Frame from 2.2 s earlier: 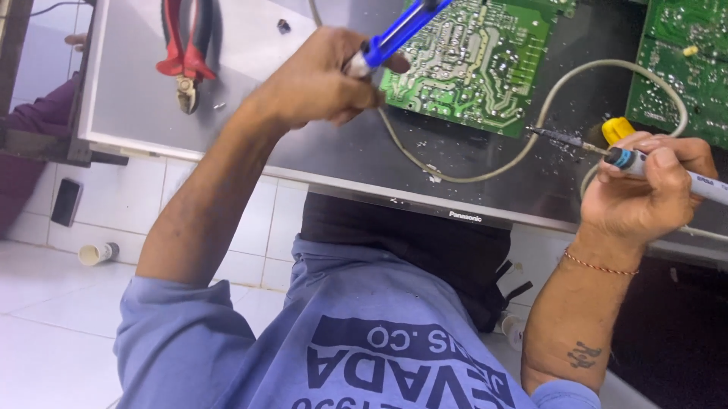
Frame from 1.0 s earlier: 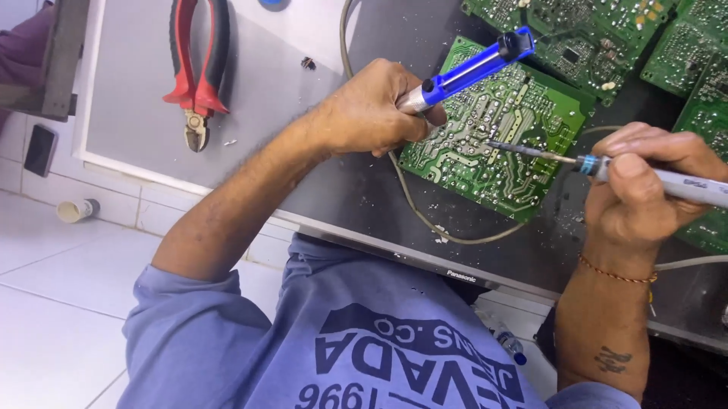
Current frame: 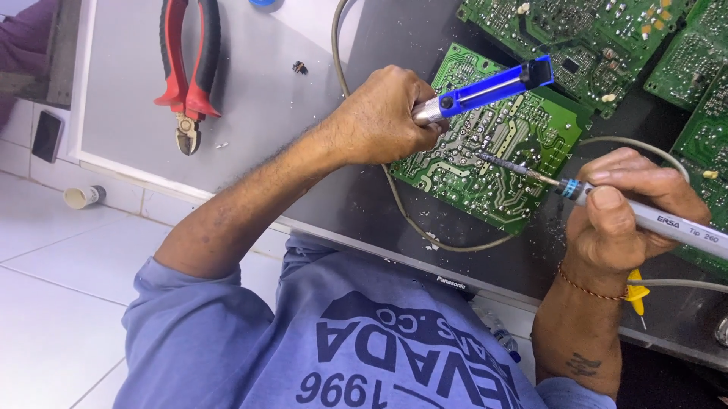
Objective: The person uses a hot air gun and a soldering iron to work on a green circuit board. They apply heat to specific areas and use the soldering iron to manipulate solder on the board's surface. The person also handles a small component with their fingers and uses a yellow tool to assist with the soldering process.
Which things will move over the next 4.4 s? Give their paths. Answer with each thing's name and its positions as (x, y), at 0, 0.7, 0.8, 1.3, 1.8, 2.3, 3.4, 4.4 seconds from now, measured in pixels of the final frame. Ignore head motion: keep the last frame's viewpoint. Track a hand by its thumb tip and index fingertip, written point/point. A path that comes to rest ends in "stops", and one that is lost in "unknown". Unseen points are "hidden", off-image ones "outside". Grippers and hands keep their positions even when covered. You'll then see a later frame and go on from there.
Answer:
grey soldering iron: (609, 201) (610, 205) (612, 206) (606, 202) (581, 168) (575, 171) stops
blue and silver desoldering pump: (461, 100) (466, 107) (467, 107) (450, 70) (442, 60) (444, 68) stops
left hand: (432, 134)/(422, 144) (428, 131)/(423, 141) (427, 133)/(421, 141) (419, 103)/(414, 113) (430, 87)/(415, 94) (423, 90)/(423, 87) stops
right hand: (600, 191)/(611, 185) (602, 194)/(607, 185) (603, 196)/(608, 187) (598, 188)/(605, 182) (565, 149)/(571, 151) (554, 150)/(560, 152) (546, 151)/(554, 148) (544, 153)/(550, 150)

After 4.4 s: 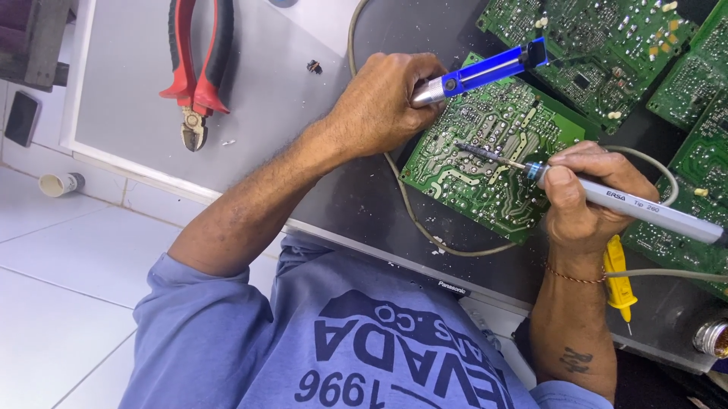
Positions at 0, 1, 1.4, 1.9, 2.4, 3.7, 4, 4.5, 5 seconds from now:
grey soldering iron: (582, 187) (583, 201) stops
blue and silver desoldering pump: (461, 81) (460, 82) (460, 82) (460, 81) (460, 82) (459, 77) (437, 52) (400, 69) (334, 76)
left hand: (443, 99)/(441, 96) (443, 96)/(440, 95) (444, 98)/(440, 94) (445, 97)/(443, 94) (442, 99)/(443, 94) (437, 98)/(434, 99) (412, 89)/(405, 88) (386, 101)/(373, 98) (348, 112)/(322, 94)

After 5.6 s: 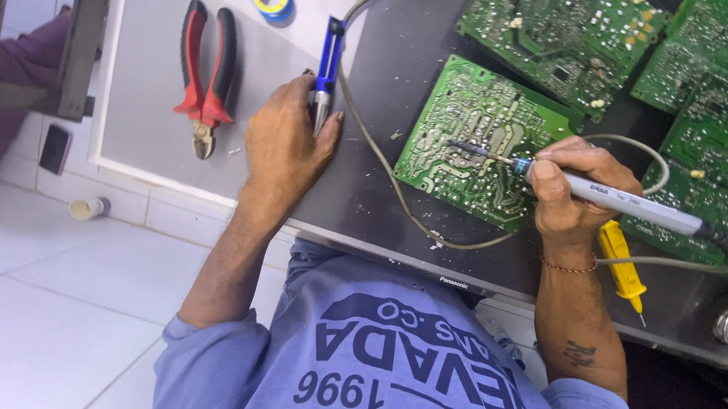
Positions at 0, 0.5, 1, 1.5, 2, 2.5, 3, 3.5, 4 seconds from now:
grey soldering iron: (572, 185) (695, 277) outside outside outside outside outside outside outside
blue and silver desoldering pump: (325, 85) (324, 94) (330, 99) stops
left hand: (336, 116)/(317, 93) (342, 128)/(313, 84) (397, 147)/(387, 93) (558, 281)/(555, 274) (566, 256)/(586, 252) (556, 293)/(568, 287) (569, 205)/(592, 202) (595, 209)/(582, 209) (582, 209)/(576, 212)
right hand: (543, 158)/(545, 159) (691, 265)/(681, 251) outside outside outside outside outside outside outside

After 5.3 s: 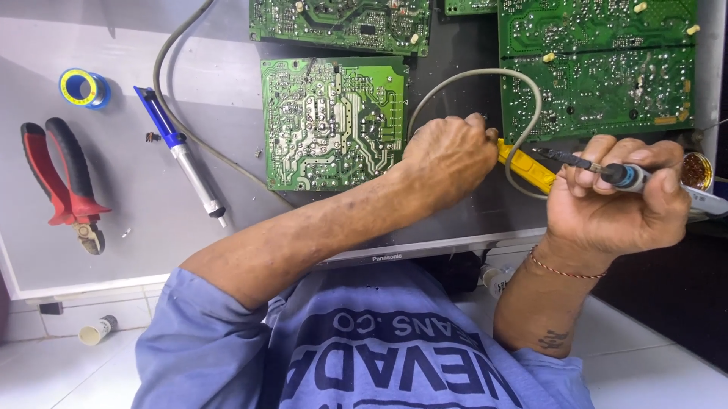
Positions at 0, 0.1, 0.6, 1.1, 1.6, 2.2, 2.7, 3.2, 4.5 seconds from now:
grey soldering iron: (639, 180) (639, 180) (638, 180) (568, 149) (484, 104) (309, 156) (308, 163) stops
tiny metal wire piece: hidden hidden hidden hidden (273, 151) (280, 158) (286, 167) stops
left hand: (491, 141)/(476, 144) (482, 143)/(474, 150) (484, 141)/(478, 136) (288, 134)/(303, 116) (272, 160)/(271, 149) (276, 160)/(292, 160) (280, 172)/(294, 163) (289, 168)/(293, 160) (285, 168)/(293, 165)
right hand: (661, 172)/(634, 169) (659, 174)/(634, 168) (657, 174)/(634, 169) (594, 143)/(573, 139) (524, 122)/(490, 70) (288, 165)/(280, 153) (290, 164)/(279, 157) (285, 165)/(269, 158) (290, 165)/(273, 156)

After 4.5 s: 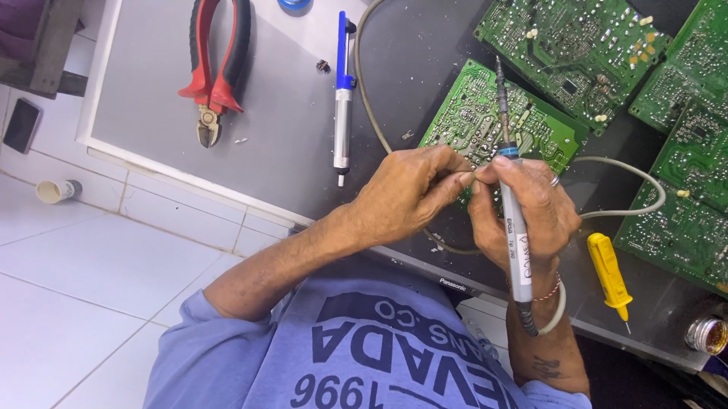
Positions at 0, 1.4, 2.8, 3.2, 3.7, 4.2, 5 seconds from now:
grey soldering iron: (512, 187) (519, 207) (513, 211) (506, 225) (510, 231) (613, 219) (597, 214)
tiny metal wire piece: (473, 174) (480, 184) (467, 191) (468, 206) (470, 204) (429, 158) (442, 154)
left hand: (468, 173)/(466, 172) (474, 189)/(471, 186) (459, 192)/(471, 199) (464, 211)/(465, 203) (466, 211)/(467, 204) (424, 164)/(419, 175) (434, 153)/(432, 154)
right hand: (479, 175)/(490, 165) (486, 188)/(507, 181) (470, 194)/(498, 188) (461, 207)/(482, 201) (469, 214)/(493, 211) (608, 241)/(623, 189) (604, 208)/(613, 204)

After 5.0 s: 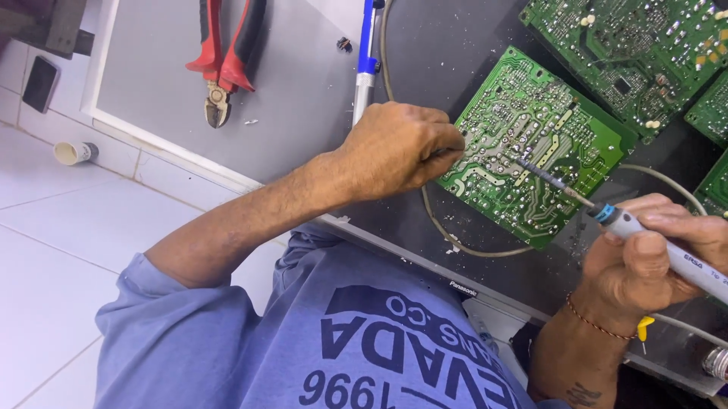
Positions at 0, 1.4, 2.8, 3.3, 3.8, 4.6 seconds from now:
grey soldering iron: (637, 234) (630, 227) (619, 227) (619, 228) (617, 226) (610, 225)
tiny metal wire piece: (469, 152) (482, 159) (485, 160) (484, 161) (484, 161) (473, 148)
left hand: (460, 150)/(458, 151) (474, 161)/(470, 154) (480, 162)/(469, 155) (481, 163)/(467, 155) (482, 165)/(470, 156) (468, 153)/(468, 145)
right hand: (647, 228)/(658, 224) (636, 219)/(643, 218) (627, 219)/(634, 218) (626, 218)/(635, 217) (625, 219)/(633, 216) (612, 218)/(620, 213)

